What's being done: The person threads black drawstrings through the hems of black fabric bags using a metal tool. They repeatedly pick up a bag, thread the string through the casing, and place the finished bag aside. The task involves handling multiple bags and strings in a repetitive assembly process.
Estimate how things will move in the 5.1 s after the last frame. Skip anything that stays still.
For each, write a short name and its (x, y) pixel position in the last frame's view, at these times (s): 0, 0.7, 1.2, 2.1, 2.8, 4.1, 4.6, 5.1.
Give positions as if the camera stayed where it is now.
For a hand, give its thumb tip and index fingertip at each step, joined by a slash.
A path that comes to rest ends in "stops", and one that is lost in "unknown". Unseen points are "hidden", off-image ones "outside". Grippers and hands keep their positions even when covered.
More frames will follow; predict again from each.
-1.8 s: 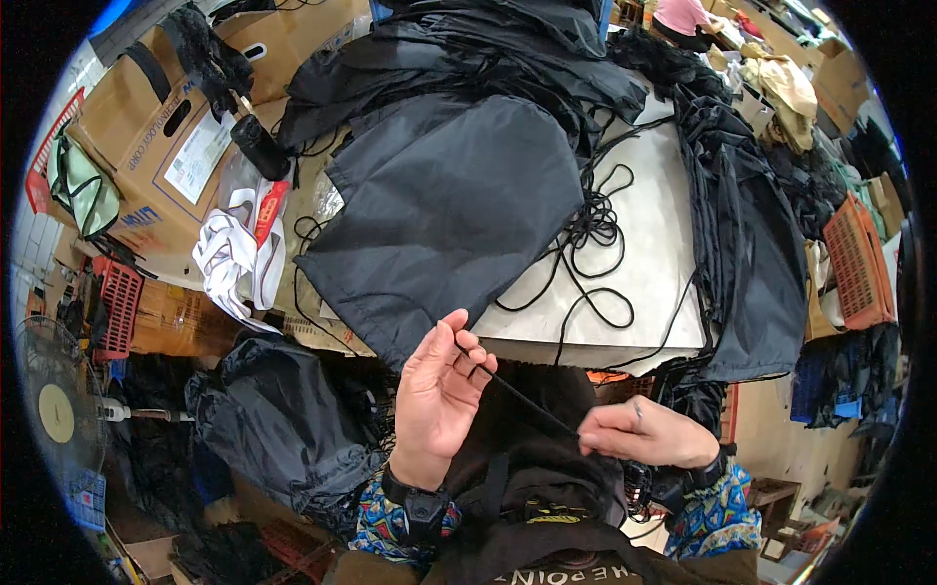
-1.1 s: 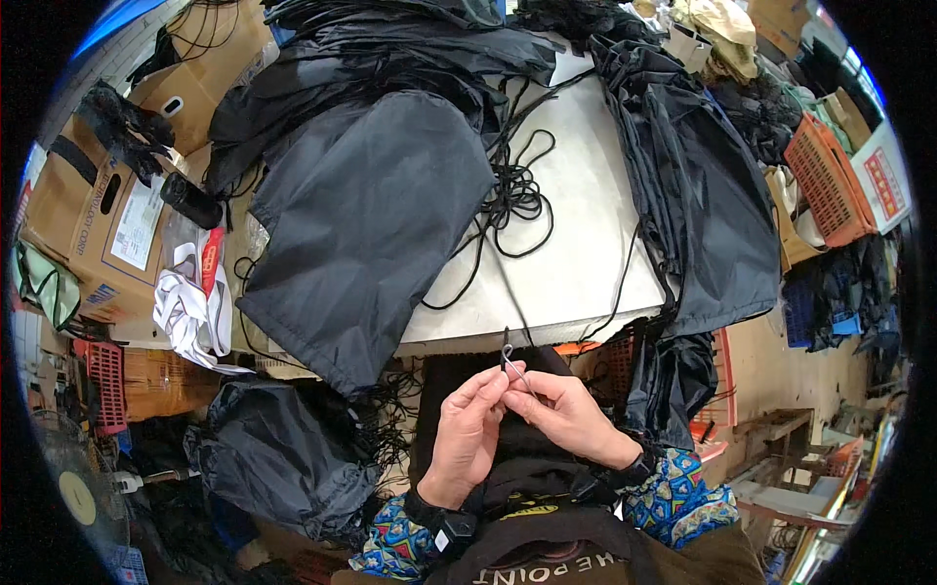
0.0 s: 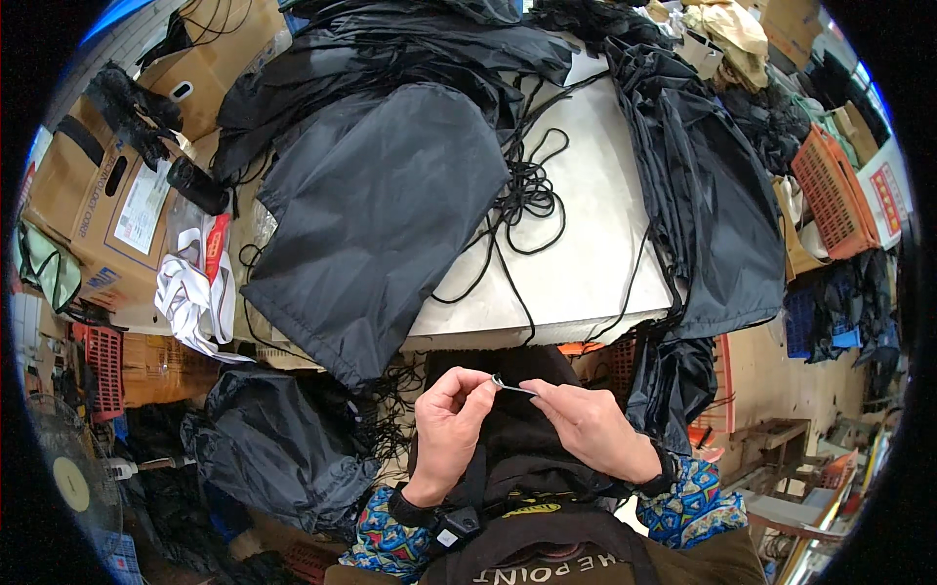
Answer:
black fabric bag: (378, 228) (378, 228) (393, 213) (407, 216) (390, 193) (525, 171) (517, 211) (517, 220)
metal threading tool: (512, 388) (531, 407) (550, 427) (557, 379) (482, 350) hidden (698, 359) (545, 283)
black drawstring: (520, 300) (509, 303) (468, 323) (485, 315) (485, 280) (534, 119) (453, 275) (493, 263)
left hand: (489, 384)/(495, 379) (528, 379)/(526, 375) (405, 350)/(410, 370) (429, 334)/(435, 350) (363, 316)/(370, 342) (503, 331)/(493, 318) (391, 275)/(395, 260) (465, 344)/(473, 304)
right hand: (540, 406)/(532, 384) (529, 486)/(526, 480) (552, 448)/(526, 460) (510, 375)/(520, 371) (546, 371)/(509, 331) (748, 226)/(742, 139) (853, 375)/(851, 361) (548, 298)/(533, 308)

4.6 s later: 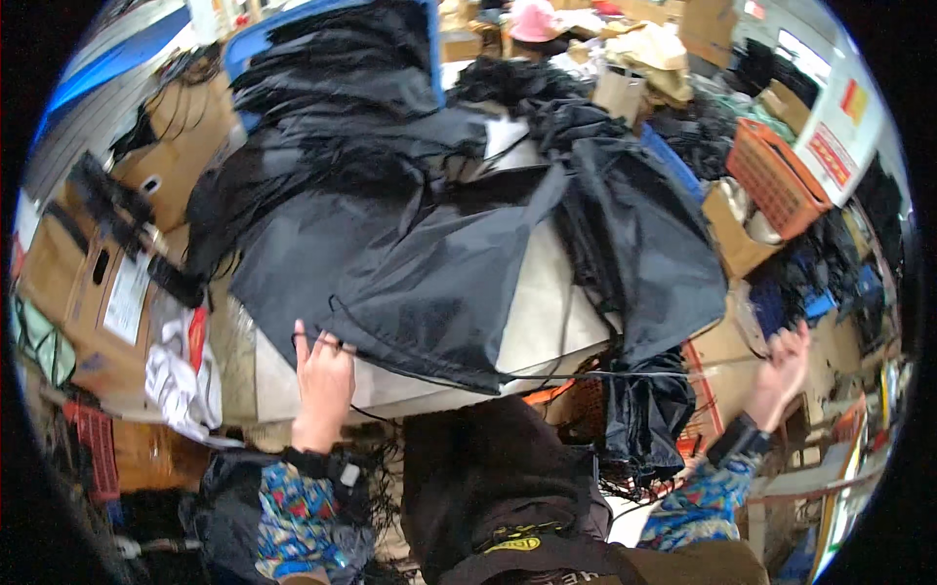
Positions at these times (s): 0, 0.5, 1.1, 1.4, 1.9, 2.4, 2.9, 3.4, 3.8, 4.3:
black fabric bag: (447, 285) (444, 295) (430, 291) (430, 291) (427, 293) (432, 293) (426, 292) (414, 296) (426, 298) (422, 290)
metal threading tool: (644, 374) (478, 343) (464, 315) (465, 313) (461, 300) (484, 423) (466, 418) (496, 417) (476, 423) (467, 418)
black drawstring: (403, 351) (432, 334) (407, 327) (314, 348) (502, 391) (485, 425) (467, 421) (499, 422) (304, 333) (303, 333)
left hand: (347, 358)/(348, 345) (421, 408)/(419, 372) (457, 395)/(449, 395) (333, 484)/(302, 475) (448, 430)/(453, 439) (445, 405)/(447, 418) (402, 396)/(408, 406) (377, 380)/(395, 397) (419, 373)/(428, 388) (432, 383)/(430, 407)
right hand: (808, 332)/(801, 322) (483, 355)/(473, 366) (468, 324)/(458, 327) (469, 319)/(462, 329) (463, 315)/(456, 326) (502, 436)/(504, 425) (511, 436)/(502, 419) (547, 439)/(541, 428) (495, 436)/(491, 432) (489, 428)/(483, 435)

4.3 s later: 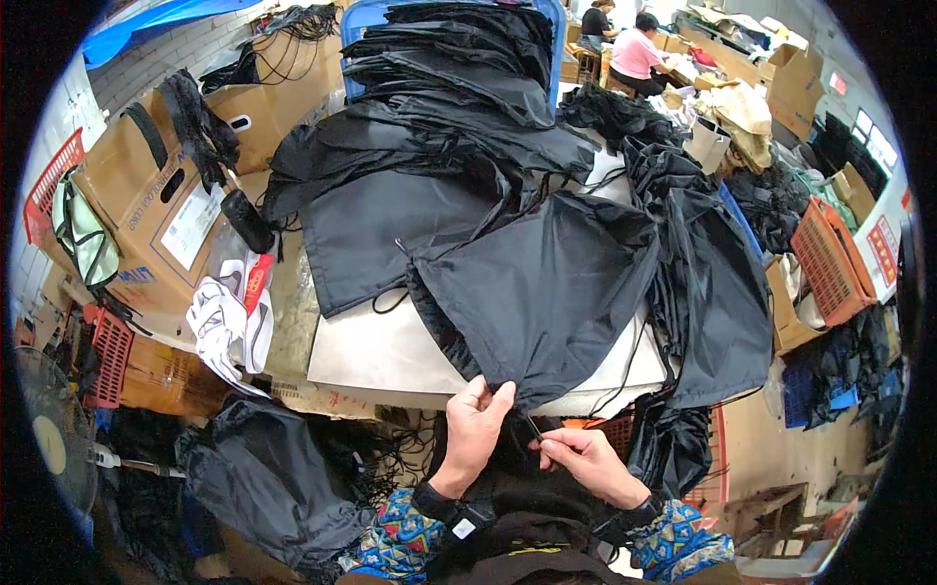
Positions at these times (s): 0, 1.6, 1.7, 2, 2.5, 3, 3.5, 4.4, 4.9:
black fabric bag: (530, 292) (667, 236) (685, 245) (727, 325) (714, 272) (689, 206) (707, 277) stops
metal threading tool: (529, 424) hidden hidden hidden (678, 320) (678, 279) (674, 230) (617, 355) (573, 334)
black drawstring: (388, 303) hidden hidden (581, 369) (581, 369) hidden hidden hidden hidden
left hand: (511, 382)/(501, 405) (518, 233)/(526, 219) (544, 255)/(553, 242) (639, 398)/(657, 401) (659, 447)/(665, 423) (693, 395)/(689, 354) (688, 400)/(709, 371) (555, 391)/(560, 359) (544, 383)/(554, 354)
right hand: (547, 438)/(538, 444) (799, 461)/(800, 456) (798, 466)/(799, 462) (801, 371)/(800, 363) (667, 249)/(664, 246) (659, 205)/(654, 199) (697, 236)/(688, 227) (643, 372)/(633, 363) (587, 362)/(582, 352)

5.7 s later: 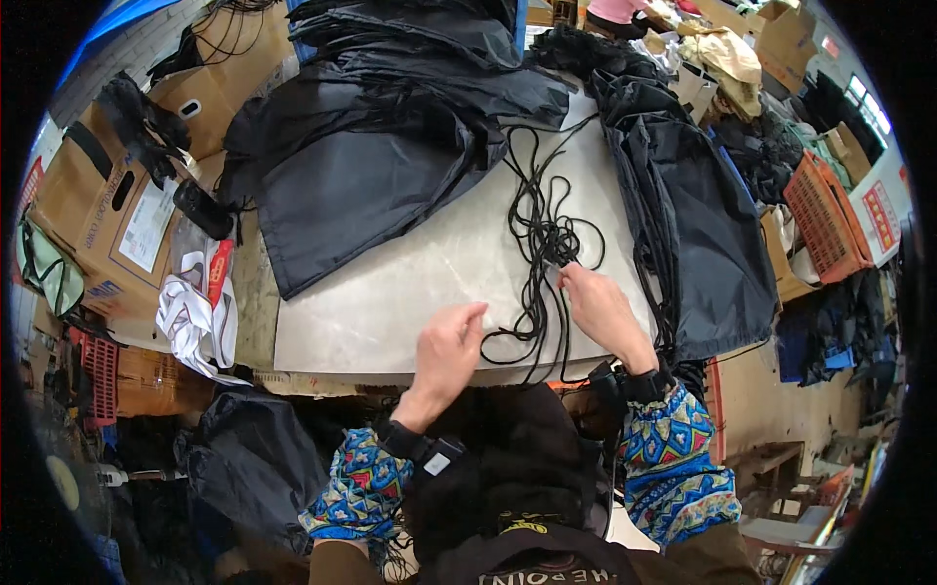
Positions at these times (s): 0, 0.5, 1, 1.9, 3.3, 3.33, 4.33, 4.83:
metal threading tool: (556, 269) (557, 327) (582, 303) (619, 255) (414, 364) (410, 365) (482, 347) (549, 373)
black drawstring: hidden (556, 343) (556, 343) (453, 316) (438, 324) (436, 326) (455, 342) (523, 352)
tangle of black drawstrings: (549, 246) (553, 231) (506, 213) (503, 271) stops
left hand: (488, 321)/(490, 308) (549, 218)/(540, 210) (456, 249)/(456, 224) (247, 366)/(252, 344) (375, 350)/(379, 321) (399, 348)/(402, 320) (408, 364)/(373, 346) (452, 403)/(447, 399)
right hand: (572, 279)/(569, 280) (578, 341)/(571, 335) (594, 324)/(584, 321) (618, 275)/(603, 280) (464, 365)/(452, 377) (442, 386)/(433, 395) (507, 363)/(490, 374) (571, 388)/(554, 395)

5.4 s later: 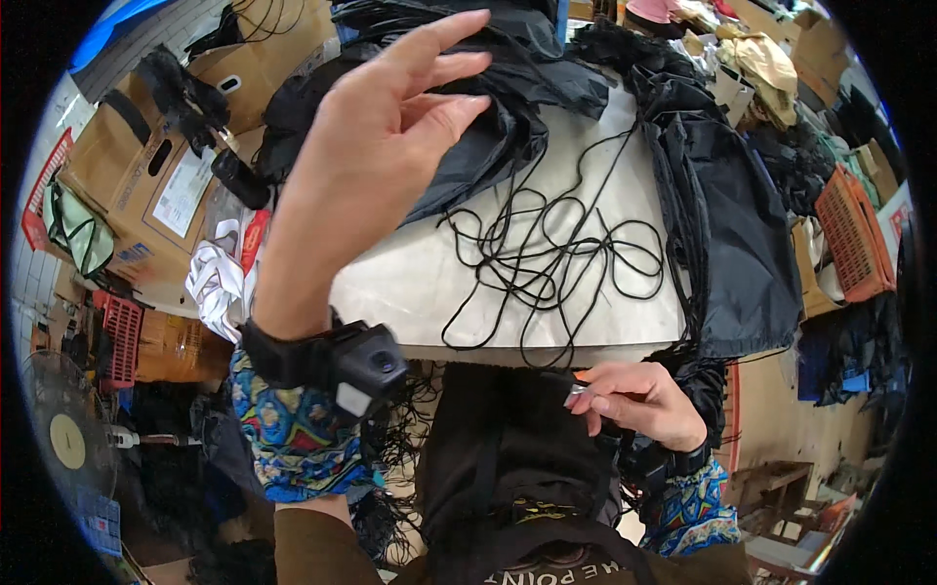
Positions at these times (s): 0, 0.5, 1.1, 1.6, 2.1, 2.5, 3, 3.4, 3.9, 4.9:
black fabric bag: (461, 161) (461, 161) (461, 161) (461, 161) (461, 161) (461, 161) (461, 161) (461, 161) (461, 161) (380, 157)
metal threading tool: (575, 392) (540, 386) (527, 380) (524, 380) (507, 378) (506, 398) (503, 399) (501, 398) (506, 400) (642, 305)
black drawstring: (549, 358) (528, 348) (517, 348) (516, 346) (502, 345) (503, 350) (502, 350) (504, 350) (505, 349) (553, 329)
left hand: (462, 96)/(466, 47) (529, 382)/(547, 376) (505, 376)/(522, 361) (507, 375)/(522, 363) (464, 388)/(474, 380) (491, 404)/(493, 399) (491, 403)/(487, 401) (491, 404)/(489, 400) (490, 401)/(496, 389) (354, 243)/(355, 236)
right hand: (596, 403)/(580, 409) (556, 402)/(534, 413) (542, 397)/(520, 406) (540, 397)/(520, 404) (533, 397)/(518, 372) (528, 415)/(518, 392) (528, 419)/(516, 396) (529, 417)/(516, 396) (528, 415)/(516, 398) (653, 328)/(635, 324)

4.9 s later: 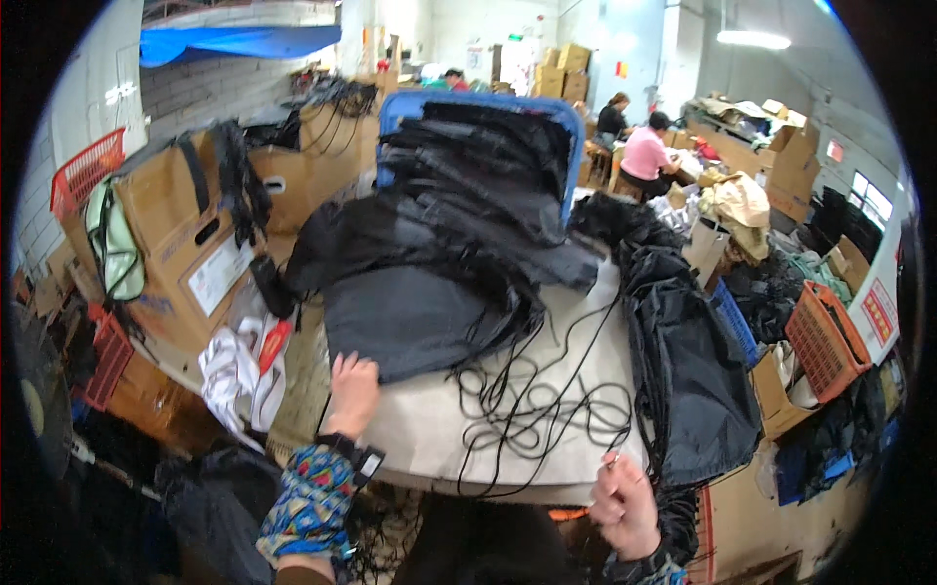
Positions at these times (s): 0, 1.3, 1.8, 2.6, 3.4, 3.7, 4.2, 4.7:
black fabric bag: (417, 314) (488, 402) (499, 402) (496, 398) (480, 381) (444, 397) (450, 400) (512, 381)
metal threading tool: (612, 446) (502, 441) (504, 480) (514, 520) (493, 508) (554, 503) (519, 506) hidden
black drawstring: (542, 465) (559, 456) (555, 472) (554, 472) (528, 486) (550, 480) (539, 476) (558, 459)
left hand: (373, 376)/(373, 371) (480, 517)/(471, 513) (493, 501)/(492, 514) (480, 490)/(488, 493) (437, 464)/(442, 475) (512, 491)/(515, 505) (479, 469)/(487, 505) (512, 468)/(502, 472)
right hand: (621, 461)/(606, 459) (527, 467)/(522, 445) (504, 511)/(515, 511) (534, 538)/(531, 542) (540, 538)/(537, 526) (574, 518)/(569, 511) (521, 511)/(519, 510) (509, 498)/(504, 495)

